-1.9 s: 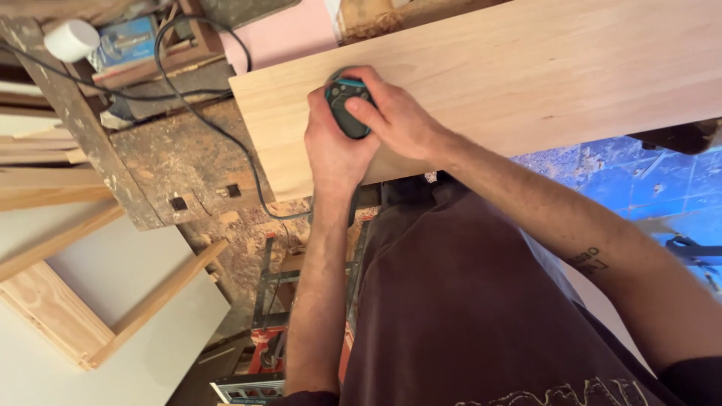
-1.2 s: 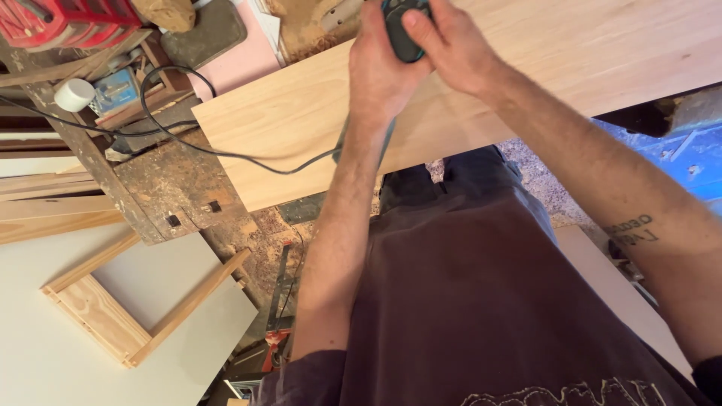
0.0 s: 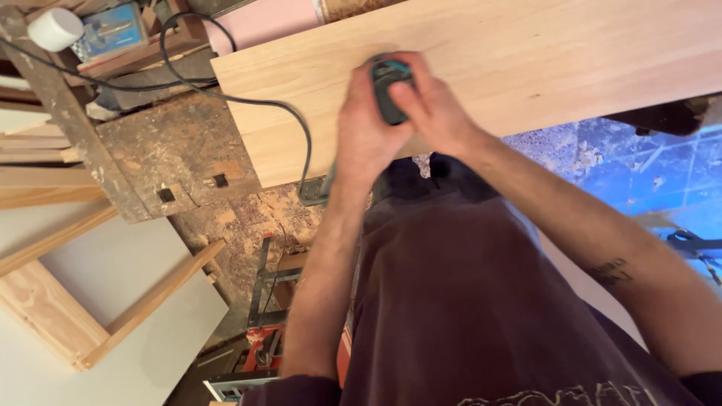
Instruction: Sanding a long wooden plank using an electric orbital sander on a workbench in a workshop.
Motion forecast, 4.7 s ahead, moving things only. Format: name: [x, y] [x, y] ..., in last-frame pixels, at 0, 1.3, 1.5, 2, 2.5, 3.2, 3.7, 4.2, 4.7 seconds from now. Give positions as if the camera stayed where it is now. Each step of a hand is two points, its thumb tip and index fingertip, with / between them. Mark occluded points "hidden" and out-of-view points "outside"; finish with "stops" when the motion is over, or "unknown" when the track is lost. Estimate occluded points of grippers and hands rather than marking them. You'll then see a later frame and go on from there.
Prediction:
teal and black orbital sander: [389, 94] [535, 79] [588, 71] [612, 112] [466, 140] [460, 135] [643, 105] outside [568, 108]
left hand: [419, 113]/[388, 62] [550, 105]/[520, 52] [600, 95]/[581, 39] [608, 142]/[614, 81] [472, 174]/[473, 108] [450, 165]/[462, 115] [599, 146]/[658, 79] [695, 112]/outside [557, 144]/[596, 75]
right hand: [397, 86]/[389, 60] [564, 77]/[534, 49] [618, 64]/[593, 43] [650, 109]/[632, 88] [467, 147]/[474, 110] [455, 153]/[467, 106] [653, 123]/[669, 82] outside [575, 126]/[588, 91]

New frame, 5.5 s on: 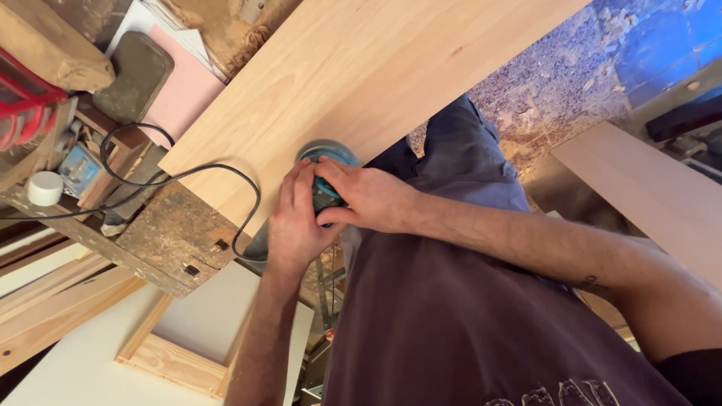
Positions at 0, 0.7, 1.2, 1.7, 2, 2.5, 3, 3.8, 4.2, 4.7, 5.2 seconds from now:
teal and black orbital sander: [324, 186] [535, 44] outside [349, 106] [275, 152] [239, 123] outside outside [294, 11] [211, 120] [200, 132]
left hand: [347, 202]/[313, 166] [547, 89]/[560, 6] outside [391, 124]/[346, 73] [317, 160]/[258, 127] [269, 124]/[212, 103] outside outside [335, 0]/outside [249, 125]/[191, 100] [233, 131]/[172, 121]
right hand: [318, 220]/[312, 166] [552, 71]/[554, 19] outside [362, 119]/[347, 76] [271, 174]/[257, 133] [227, 136]/[213, 101] outside outside outside [197, 142]/[175, 107] [184, 152]/[179, 121]

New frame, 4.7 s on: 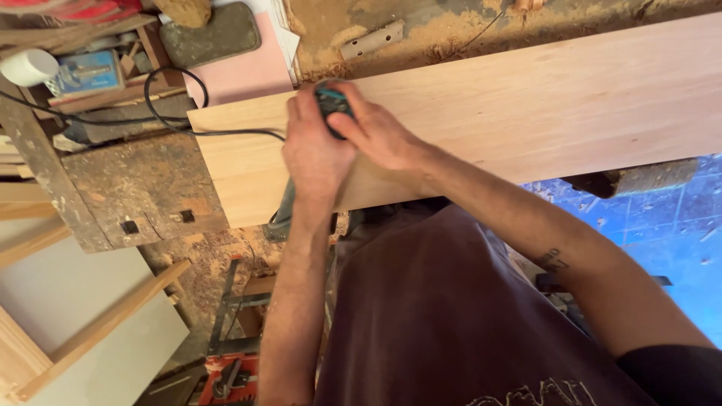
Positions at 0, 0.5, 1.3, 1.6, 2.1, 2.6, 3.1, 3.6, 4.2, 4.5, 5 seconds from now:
teal and black orbital sander: [332, 111] [312, 113] [568, 56] [635, 61] [550, 77] [393, 119] [323, 164] [436, 153] [661, 102] outside outside
left hand: [347, 130]/[319, 88] [326, 126]/[289, 93] [559, 73]/[554, 24] [639, 78]/[637, 29] [560, 88]/[554, 51] [412, 125]/[386, 93] [344, 177]/[309, 137] [441, 166]/[419, 127] [641, 115]/[647, 73] outside outside
right hand: [324, 121]/[319, 88] [309, 123]/[306, 98] [599, 56]/[568, 33] [673, 61]/[652, 42] [582, 78]/[566, 58] [404, 119]/[402, 96] [319, 172]/[318, 141] [443, 163]/[441, 129] [698, 108]/[667, 82] outside outside

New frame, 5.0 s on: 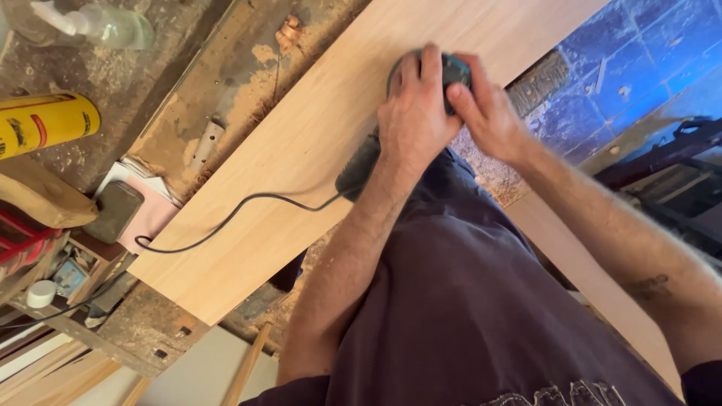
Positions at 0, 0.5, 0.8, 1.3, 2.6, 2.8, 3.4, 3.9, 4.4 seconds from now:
teal and black orbital sander: [438, 85] [323, 206] [264, 257] [242, 253] [529, 59] [509, 88] [348, 223] [299, 255] [378, 187]
left hand: [451, 107]/[432, 54] [353, 220]/[315, 179] [295, 263]/[251, 235] [268, 253]/[223, 238] [537, 82]/[534, 22] [524, 113]/[518, 59] [365, 240]/[340, 198] [314, 271]/[292, 234] [390, 206]/[376, 163]
right hand: [450, 91]/[445, 68] [321, 223]/[317, 185] [252, 277]/[247, 239] [235, 272]/[231, 238] [552, 56]/[538, 34] [532, 99]/[516, 75] [344, 241]/[342, 198] [291, 285]/[292, 239] [376, 215]/[378, 164]

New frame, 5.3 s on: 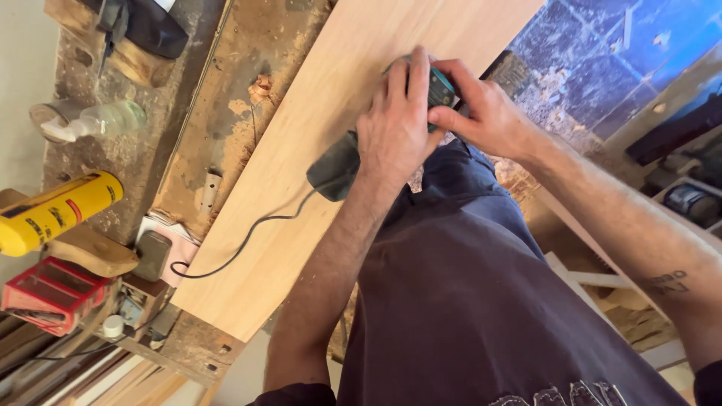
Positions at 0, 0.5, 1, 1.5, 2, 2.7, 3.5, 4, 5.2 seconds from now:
teal and black orbital sander: [423, 96] [327, 83] [250, 145] [199, 238] [209, 231] [308, 52] [229, 192] [211, 242] [310, 72]
left hand: [444, 128]/[424, 56] [364, 93]/[298, 47] [280, 145]/[212, 126] [227, 230]/[167, 230] [226, 221]/[184, 235] [339, 35]/[274, 31] [244, 180]/[198, 192] [219, 230]/[182, 249] [339, 60]/[272, 44]
right hand: [427, 117]/[427, 70] [390, 97]/[385, 64] [403, 117]/[388, 79] [424, 95]/[423, 52] [396, 41]/outside [388, 49]/outside [384, 52]/outside [371, 59]/[346, 7] [394, 40]/outside

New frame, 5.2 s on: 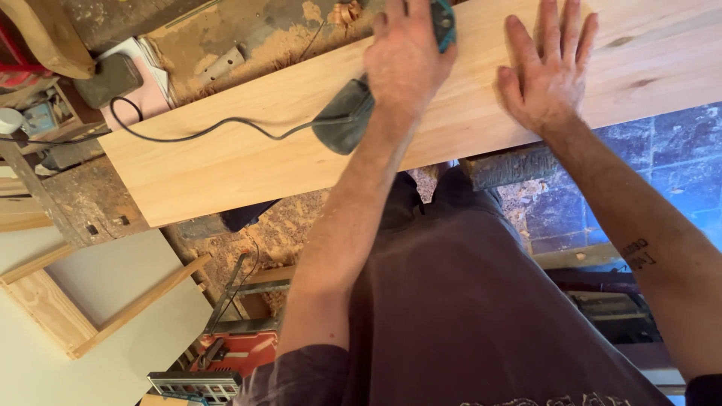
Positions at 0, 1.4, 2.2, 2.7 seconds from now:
teal and black orbital sander: [423, 34] [451, 42] [315, 96] [293, 116]
left hand: [451, 44]/outside [481, 57]/[450, 2] [335, 92]/[293, 69] [306, 118]/[266, 97]
right hand: [500, 64]/[510, 15] [528, 49]/[531, 5] [515, 51]/[522, 4] [510, 50]/[518, 3]

